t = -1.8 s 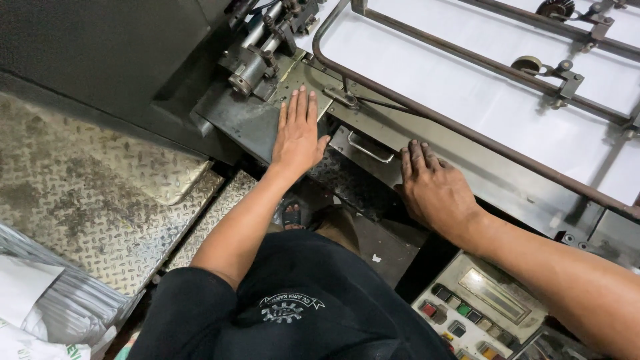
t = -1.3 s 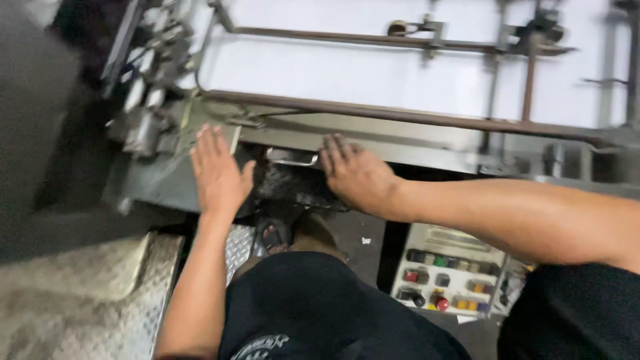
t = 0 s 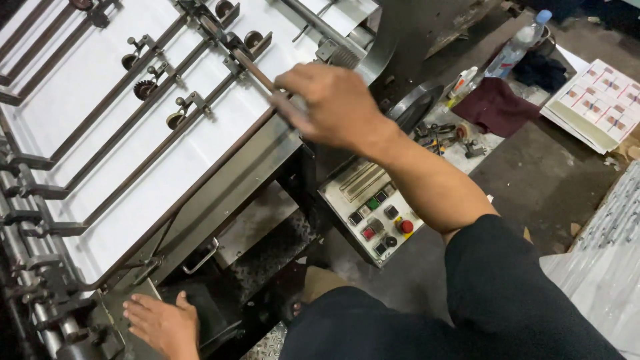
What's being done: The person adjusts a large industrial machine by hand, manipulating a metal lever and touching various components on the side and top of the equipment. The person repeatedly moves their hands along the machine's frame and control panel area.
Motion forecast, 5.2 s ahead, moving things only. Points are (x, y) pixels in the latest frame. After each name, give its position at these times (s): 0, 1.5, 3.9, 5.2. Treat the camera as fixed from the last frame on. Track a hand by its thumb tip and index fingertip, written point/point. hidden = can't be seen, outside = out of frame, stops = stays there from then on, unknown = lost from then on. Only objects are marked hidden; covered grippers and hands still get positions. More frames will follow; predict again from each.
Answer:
right hand: (269, 109)/(278, 96) (323, 106)/(341, 97) (324, 118)/(329, 114) (314, 147)/(325, 134)

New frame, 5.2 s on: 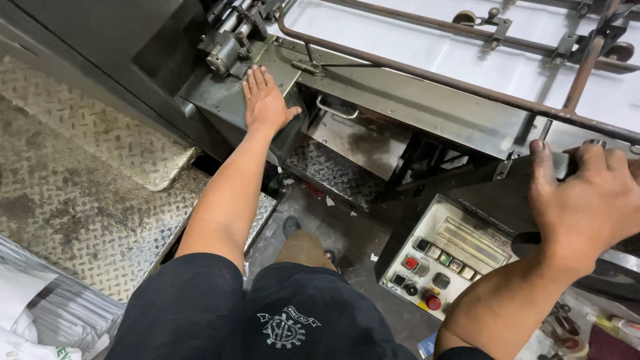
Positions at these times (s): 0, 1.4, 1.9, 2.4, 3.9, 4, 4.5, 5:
left hand: (298, 110)/(260, 67) (301, 110)/(263, 67) (302, 111)/(262, 67) (302, 113)/(264, 71) (309, 111)/(272, 63) stops

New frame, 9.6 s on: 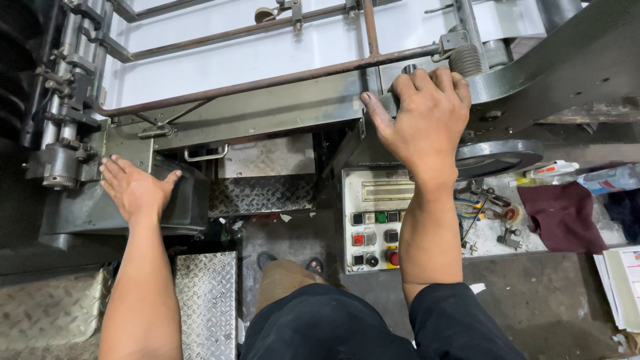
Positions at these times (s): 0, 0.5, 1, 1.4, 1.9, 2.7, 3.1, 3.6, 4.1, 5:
left hand: (178, 173)/(109, 156) (172, 174)/(101, 158) (162, 180)/(90, 166) (160, 182)/(89, 169) (161, 181)/(91, 168) (161, 180)/(90, 167) (161, 180)/(90, 165) (164, 178)/(91, 163) (166, 173)/(93, 158) (198, 169)/(133, 150)
right hand: (369, 100)/(400, 100) (363, 103)/(391, 102) (367, 112)/(390, 110) (369, 115)/(389, 107) (371, 115)/(391, 110) (373, 115)/(392, 110) (373, 115)/(393, 112) (373, 116)/(392, 111) (374, 111)/(396, 110) (390, 102)/(429, 86)

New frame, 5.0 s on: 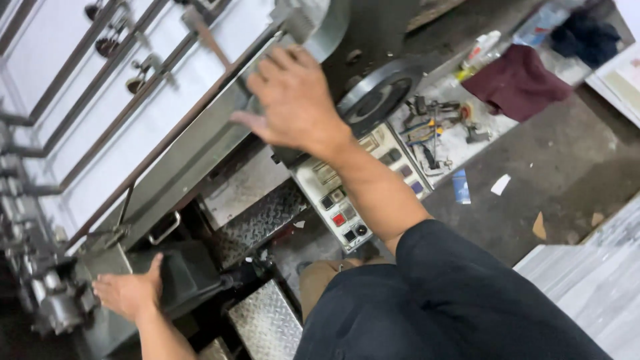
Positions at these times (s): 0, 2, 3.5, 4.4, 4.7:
left hand: (162, 255)/(95, 275) (151, 249)/(88, 275) (155, 244)/(91, 267) (147, 266)/(90, 293) (139, 270)/(80, 299)
right hand: (234, 117)/(260, 82) (262, 122)/(282, 81) (249, 112)/(271, 68) (232, 146)/(239, 98) (234, 147)/(241, 102)

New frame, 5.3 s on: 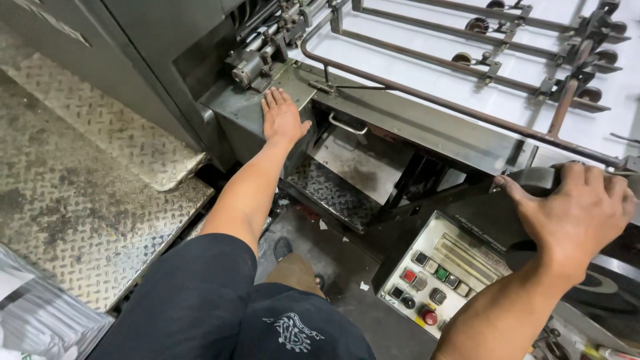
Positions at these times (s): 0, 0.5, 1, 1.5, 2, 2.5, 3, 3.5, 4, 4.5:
right hand: (508, 193)/(565, 192) (511, 197)/(558, 196) (514, 197)/(567, 194) (513, 197)/(567, 193) (512, 198)/(569, 193) (518, 204)/(574, 195) (519, 204)/(574, 195) (517, 205)/(574, 195) (517, 205)/(574, 197) (512, 201)/(572, 195)

